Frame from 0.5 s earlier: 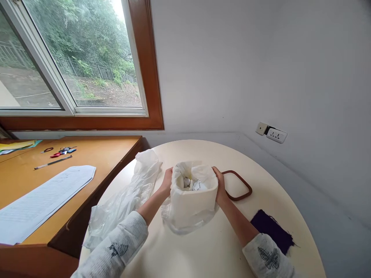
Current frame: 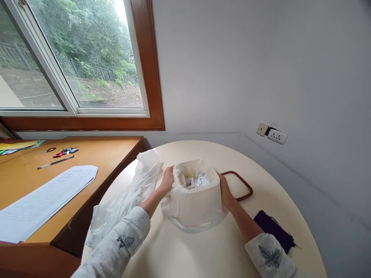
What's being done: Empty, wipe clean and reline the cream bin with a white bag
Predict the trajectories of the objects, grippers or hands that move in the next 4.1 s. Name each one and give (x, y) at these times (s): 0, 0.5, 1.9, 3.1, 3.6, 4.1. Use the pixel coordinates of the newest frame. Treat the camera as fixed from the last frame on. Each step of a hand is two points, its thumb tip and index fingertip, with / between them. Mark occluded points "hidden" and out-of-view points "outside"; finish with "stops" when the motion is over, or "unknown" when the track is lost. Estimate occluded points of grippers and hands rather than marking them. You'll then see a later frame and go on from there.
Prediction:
white plastic bag: (194, 198) (194, 199) (194, 203) stops
left hand: (181, 169)/(176, 174) (171, 163)/(173, 165) (172, 163)/(173, 168) (174, 174)/(191, 176) unknown

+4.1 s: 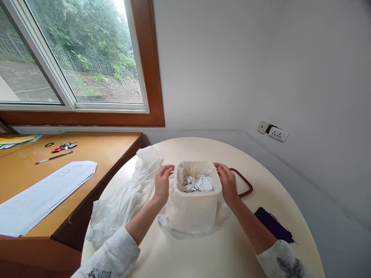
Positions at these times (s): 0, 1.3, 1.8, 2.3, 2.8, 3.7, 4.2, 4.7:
cream bin: (196, 197) (189, 188) (191, 189) (193, 188) (193, 189) (196, 192) (196, 195) (196, 197)
white plastic bag: (194, 202) (185, 197) (189, 200) (189, 200) (189, 200) (193, 203) (193, 206) (193, 211)
left hand: (173, 168)/(177, 168) (168, 174)/(176, 163) (190, 202)/(191, 178) (191, 204)/(192, 179) (182, 152)/(180, 156) (189, 158)/(183, 165) (197, 160)/(194, 161) unknown
right hand: (221, 167)/(214, 165) (202, 203)/(201, 179) (198, 200)/(205, 167) (198, 204)/(203, 172) (219, 162)/(215, 156) (211, 161)/(216, 167) (201, 160)/(199, 162) (197, 158)/(208, 165)

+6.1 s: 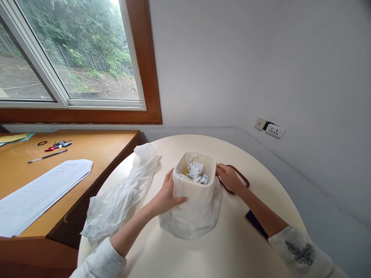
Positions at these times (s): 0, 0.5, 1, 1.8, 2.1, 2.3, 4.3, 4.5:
white plastic bag: (191, 198) (189, 198) (189, 198) (189, 198) (189, 198) (189, 198) (186, 207) (185, 211)
brown bin rim: (233, 179) (232, 177) (227, 149) (197, 155) (197, 154) (195, 156) (196, 169) (196, 172)
left hand: (186, 199)/(179, 168) (181, 186)/(191, 174) (178, 178)/(185, 170) (180, 158)/(179, 144) (180, 146)/(181, 134) (179, 143)/(183, 134) (185, 161)/(189, 150) unknown
right hand: (216, 169)/(214, 173) (226, 190)/(229, 190) (233, 163)/(233, 165) (208, 176)/(206, 178) (201, 178)/(198, 177) (207, 177)/(202, 174) (199, 182)/(195, 187) (199, 182)/(196, 187)

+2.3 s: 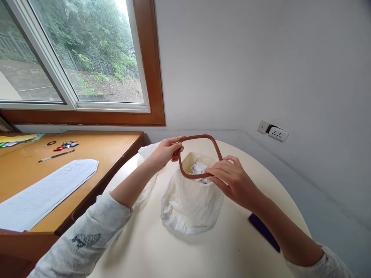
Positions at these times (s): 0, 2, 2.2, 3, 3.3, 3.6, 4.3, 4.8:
cream bin: (197, 187) (196, 190) (195, 192) (194, 190) (194, 188) (194, 180) (185, 157) (185, 157)
white plastic bag: (192, 198) (190, 205) (190, 208) (185, 205) (187, 203) (190, 194) (182, 166) (182, 166)
brown bin rim: (200, 157) (200, 169) (200, 171) (198, 170) (199, 168) (197, 161) (185, 144) (185, 144)
purple cloth: (264, 232) (264, 232) (264, 232) (264, 232) (264, 232) (264, 232) (264, 232) (245, 220)
left hand: (184, 145)/(187, 136) (189, 163)/(193, 151) unknown
right hand: (211, 178)/(206, 175) (203, 183)/(198, 187) (202, 183)/(200, 187) (202, 184)/(199, 187) (203, 184)/(199, 185) (203, 174)/(199, 176) (214, 161)/(209, 155) (242, 234)/(234, 213)

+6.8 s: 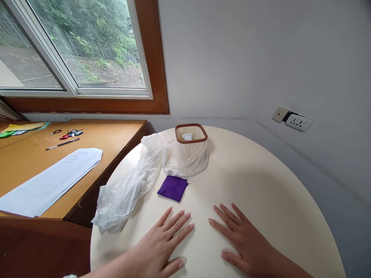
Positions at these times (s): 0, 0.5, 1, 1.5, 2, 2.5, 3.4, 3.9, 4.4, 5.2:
white plastic bag: (188, 155) (188, 155) (188, 155) (186, 157) (186, 159) (188, 162) (189, 164) (191, 162) (193, 159) (194, 153)
brown bin rim: (191, 133) (191, 133) (191, 133) (189, 133) (193, 136) (197, 134) (196, 134) (217, 122) (249, 157) (228, 176)
left hand: (182, 263)/(196, 227) (176, 264)/(193, 231) (198, 216)/(209, 204) (186, 144)/(167, 125) (191, 150)/(177, 122) (196, 150)/(178, 123) (196, 152)/(179, 123) (191, 153)/(186, 128) (191, 147)/(189, 130) (191, 142)/(186, 129)
right hand: (225, 256)/(210, 222) (225, 258)/(211, 227) (217, 193)/(207, 185) (195, 144)/(190, 139) (195, 146)/(190, 146) (199, 141)/(196, 139) (197, 142)/(195, 142) (216, 135)/(213, 135) (247, 168)/(245, 167) (224, 188)/(222, 189)

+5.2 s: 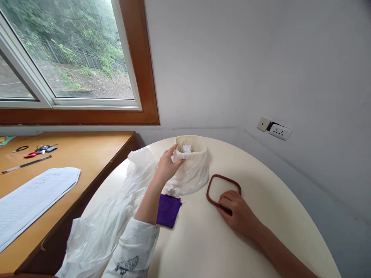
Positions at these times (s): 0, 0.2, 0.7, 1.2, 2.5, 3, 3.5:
white plastic bag: (188, 169) (188, 169) (187, 168) (187, 168) (191, 155) (191, 140) (194, 149)
brown bin rim: (224, 193) (211, 208) (239, 187) (248, 188) stops
left hand: (184, 159)/(178, 144) (184, 159)/(178, 144) (175, 163)/(171, 146) (170, 169)/(170, 163) (168, 142)/(158, 133) (162, 121)/(150, 107) unknown
right hand: (222, 207)/(220, 209) (208, 228)/(207, 229) (233, 198)/(231, 197) (237, 194)/(236, 186) (223, 145)/(229, 139) (238, 127)/(241, 117) (240, 143)/(234, 137)

